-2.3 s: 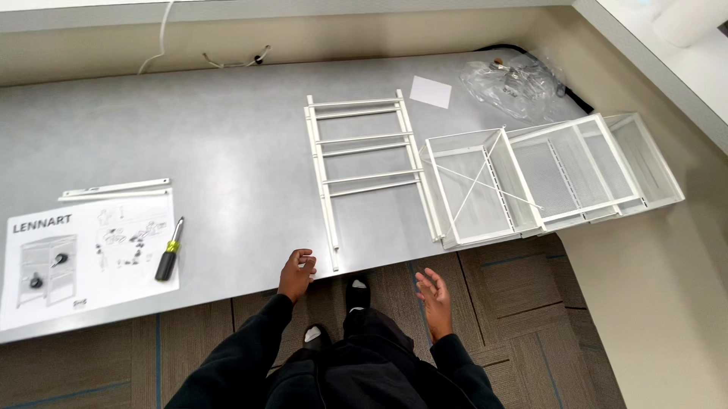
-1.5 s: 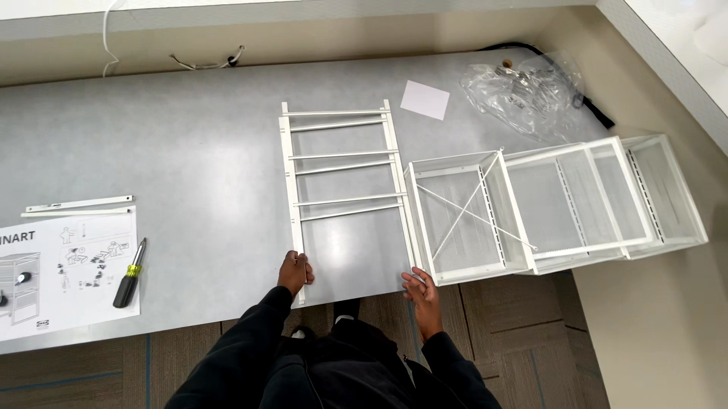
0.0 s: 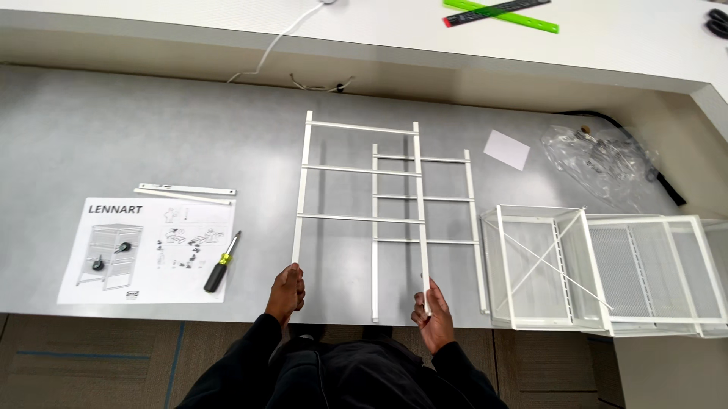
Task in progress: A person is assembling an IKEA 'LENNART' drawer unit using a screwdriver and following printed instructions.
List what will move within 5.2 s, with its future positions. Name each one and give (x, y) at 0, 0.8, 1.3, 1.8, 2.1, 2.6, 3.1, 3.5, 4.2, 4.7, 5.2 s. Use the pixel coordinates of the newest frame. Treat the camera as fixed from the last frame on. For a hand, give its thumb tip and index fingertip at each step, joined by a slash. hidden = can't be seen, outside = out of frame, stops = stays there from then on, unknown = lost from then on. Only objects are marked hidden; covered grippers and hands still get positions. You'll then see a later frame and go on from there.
white ladder-shaped side frame: (362, 209) (299, 220) (304, 222) (304, 224) (305, 211) stops
short white metal bar: (183, 197) (183, 197) (183, 197) (183, 197) (183, 197) (183, 197) (174, 205) (169, 213) (280, 253) (363, 310) (382, 313)
left hand: (295, 262)/(297, 280) (244, 268)/(248, 284) (255, 284)/(247, 272) (261, 289)/(249, 275) (258, 275)/(251, 270) (230, 220)/(225, 204) (223, 215)/(222, 216) (209, 236)/(205, 232) (291, 301)/(293, 286) (382, 355)/(385, 347) (393, 349)/(404, 347)
right hand: (429, 291)/(426, 276) (367, 287)/(370, 277) (362, 300)/(373, 283) (363, 308)/(370, 300) (364, 309)/(371, 304) (358, 318)/(367, 307) (355, 327)/(368, 311) (356, 324)/(368, 306) (343, 290)/(345, 267) (368, 322)/(368, 284) (379, 313)/(371, 303)

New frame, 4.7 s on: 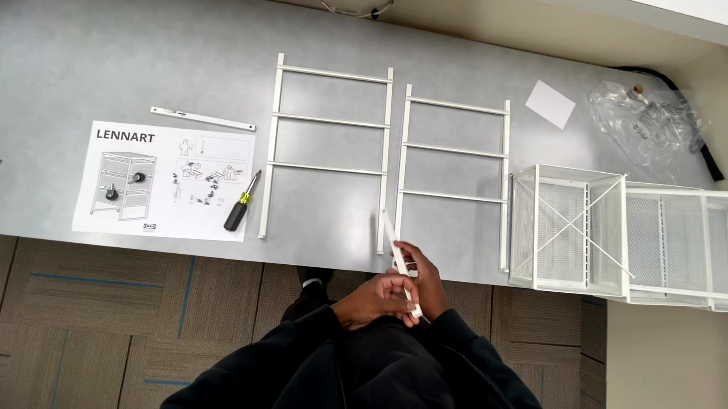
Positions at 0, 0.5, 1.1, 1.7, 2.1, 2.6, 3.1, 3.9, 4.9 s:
short white metal bar: (400, 261) (414, 265) (414, 255) (411, 253) (413, 249) (417, 244) (414, 248) (400, 258) (402, 258)
left hand: (414, 306)/(417, 298) (425, 300)/(434, 300) (397, 296)/(401, 294) (380, 280)/(382, 279) (381, 284)/(386, 281) (391, 289)/(395, 286) (394, 292)/(396, 290) (391, 291)/(393, 290) (276, 190)/(279, 188)
right hand: (396, 272)/(399, 236) (407, 264)/(399, 254) (406, 255)/(406, 250) (400, 256)/(399, 253) (400, 250)/(400, 249) (401, 242)/(400, 237) (398, 248)/(395, 241) (387, 262)/(382, 255) (391, 260)/(385, 254)

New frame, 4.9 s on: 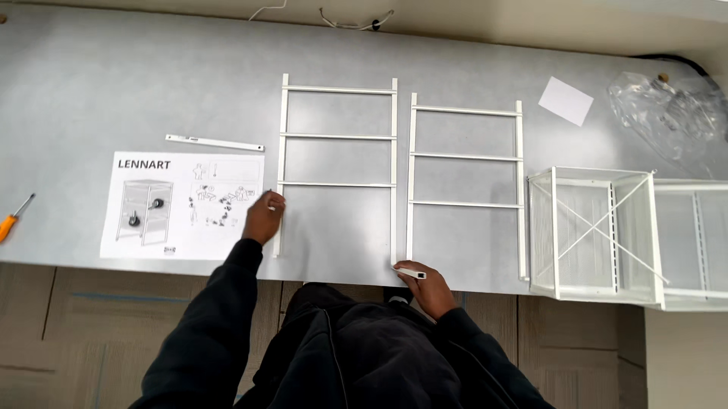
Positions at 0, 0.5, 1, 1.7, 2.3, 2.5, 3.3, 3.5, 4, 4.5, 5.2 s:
short white metal bar: (408, 272) (389, 264) stops
short white metal bar with label: (215, 142) (215, 142) (217, 146) (236, 159) (255, 226) (260, 233) (264, 239) (264, 240) (259, 252) (249, 258) (231, 232)
left hand: (283, 206)/(286, 204) (264, 164)/(262, 151) (263, 159)/(262, 153) (262, 164)/(266, 156) (272, 236)/(279, 230) (271, 242)/(279, 235) (273, 250)/(283, 240) (273, 249)/(283, 241) (267, 259)/(275, 250) (253, 265)/(268, 261) (240, 237)/(255, 236)
right hand: (399, 273)/(394, 267) (411, 306)/(415, 301) (387, 339)/(396, 328) (322, 259)/(329, 241) (274, 242)/(286, 245) (278, 249)/(291, 251) (282, 257)/(293, 257) (283, 257)/(293, 258) (281, 260)/(288, 263) (278, 263)/(285, 269) (317, 265)/(316, 265)

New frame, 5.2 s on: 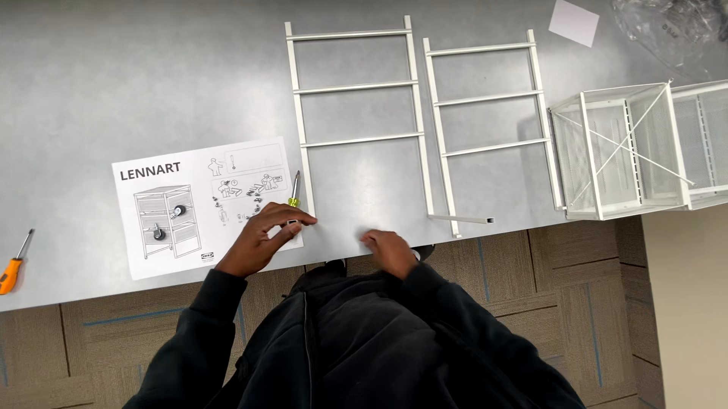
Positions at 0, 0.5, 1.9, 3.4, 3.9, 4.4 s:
white ladder-shaped side frame: (491, 130) (500, 129) (589, 88) (400, 61) (391, 68) (387, 68)
short white metal bar with label: (298, 224) (304, 219) (322, 234) stops
left hand: (302, 227)/(315, 223) (291, 215)/(305, 214) (381, 214)/(374, 200) (290, 199)/(304, 215) (282, 196)/(297, 213) (278, 192)/(294, 207)
right hand: (362, 240)/(359, 239) (440, 225)/(447, 218) (569, 175)/(559, 189) (491, 156)/(480, 178) (477, 162)/(469, 183) (476, 159)/(466, 178)

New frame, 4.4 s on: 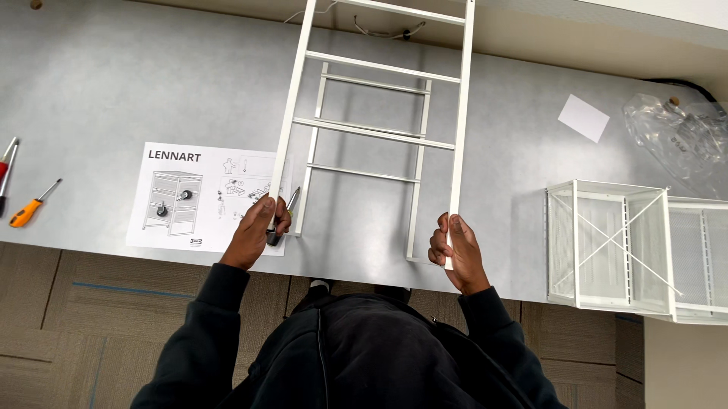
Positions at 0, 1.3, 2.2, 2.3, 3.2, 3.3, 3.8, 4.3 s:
white ladder-shaped side frame: (377, 112) (376, 124) (377, 131) (379, 131) (405, 149) (409, 151) (415, 153) (418, 150)
left hand: (269, 197)/(281, 215) (282, 217)/(288, 230) (286, 223)/(290, 234) (287, 220)/(292, 231) (309, 227)/(323, 236) (316, 229)/(331, 238) (310, 235)/(340, 245) (326, 236)/(348, 244)
right hand: (456, 214)/(444, 230) (454, 222)/(445, 231) (452, 231)/(444, 235) (452, 231)/(444, 234) (480, 241)/(468, 242) (485, 242)/(472, 242) (491, 243)/(484, 239) (498, 241)/(489, 243)

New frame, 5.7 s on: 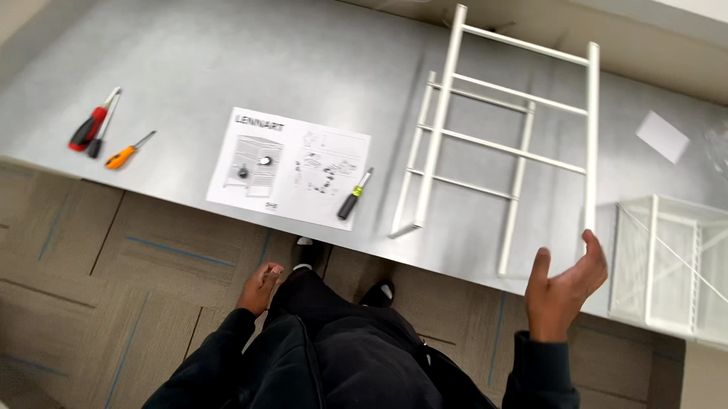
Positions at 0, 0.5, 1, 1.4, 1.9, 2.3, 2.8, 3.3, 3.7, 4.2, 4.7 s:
black and yellow-green screwdriver: (356, 193) (356, 193) (356, 193) (356, 193) (356, 193) (356, 193) (356, 193) (371, 198) (348, 229) (323, 250) (336, 258)
small silver screw: hidden hidden hidden (221, 184) (218, 185) (253, 186) (275, 195) (266, 207) (279, 199) (310, 208) (329, 216)
small silver screw: hidden hidden hidden hidden (335, 187) (290, 193) (287, 204) hidden hidden hidden hidden
left hand: (277, 268)/(283, 272) (215, 214)/(218, 216) (237, 185)/(239, 179) (224, 184)/(227, 181) (224, 184)/(228, 182) (258, 189)/(263, 184) (275, 198)/(279, 196) (270, 208)/(273, 208) (283, 195)/(288, 200) (306, 205)/(312, 211) (328, 213)/(327, 220)
right hand: (545, 248)/(585, 230) (318, 207)/(332, 186) (265, 207)/(274, 196) (321, 201)/(325, 195) (327, 196)/(328, 195) (285, 194)/(290, 190) (287, 199)/(292, 200) (357, 211)/(377, 207) (356, 248)/(349, 242) (330, 266)/(332, 257) (334, 274)/(350, 261)

